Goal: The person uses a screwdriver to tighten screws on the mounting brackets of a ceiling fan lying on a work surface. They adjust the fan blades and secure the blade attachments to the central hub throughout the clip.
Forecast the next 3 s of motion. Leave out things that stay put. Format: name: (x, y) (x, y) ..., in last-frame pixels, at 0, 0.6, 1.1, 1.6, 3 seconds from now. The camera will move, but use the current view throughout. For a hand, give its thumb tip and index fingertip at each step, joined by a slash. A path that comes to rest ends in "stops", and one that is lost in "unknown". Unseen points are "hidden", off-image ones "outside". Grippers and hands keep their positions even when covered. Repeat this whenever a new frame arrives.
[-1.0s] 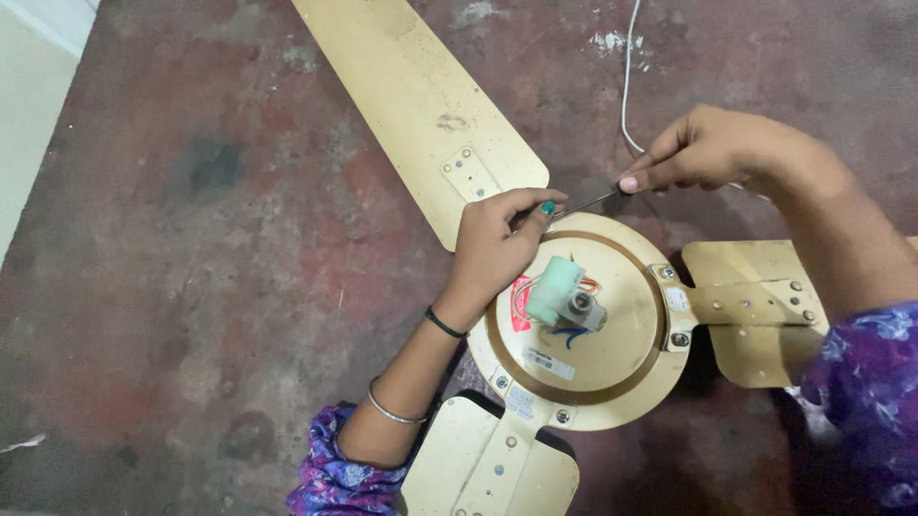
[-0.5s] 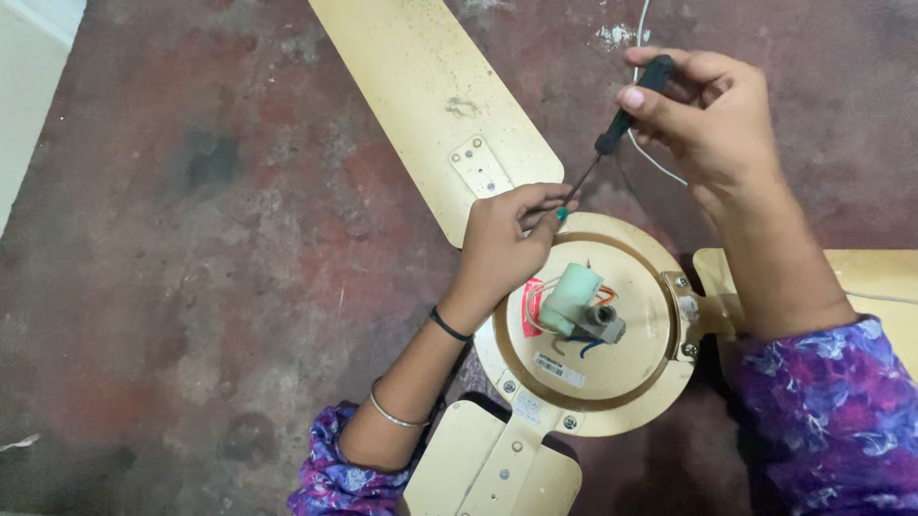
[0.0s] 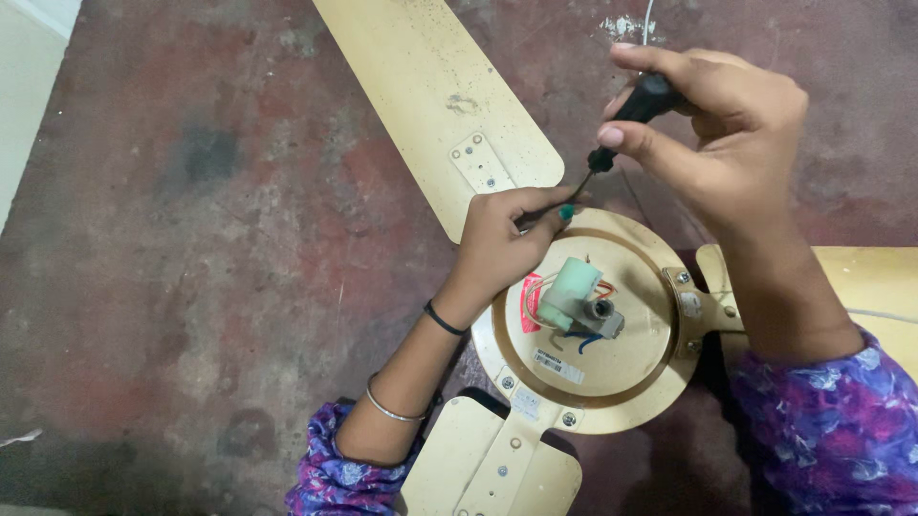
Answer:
black-handled screwdriver: (608, 152) (604, 161) (606, 161) (598, 157) (685, 301)
left hand: (559, 216)/(573, 191) (557, 216)/(573, 188) (562, 215)/(574, 192) (562, 216)/(574, 195) (563, 234)/(567, 167)
right hand: (604, 133)/(624, 56) (597, 144)/(620, 85) (595, 140)/(622, 77) (601, 144)/(598, 68) (671, 382)/(676, 365)

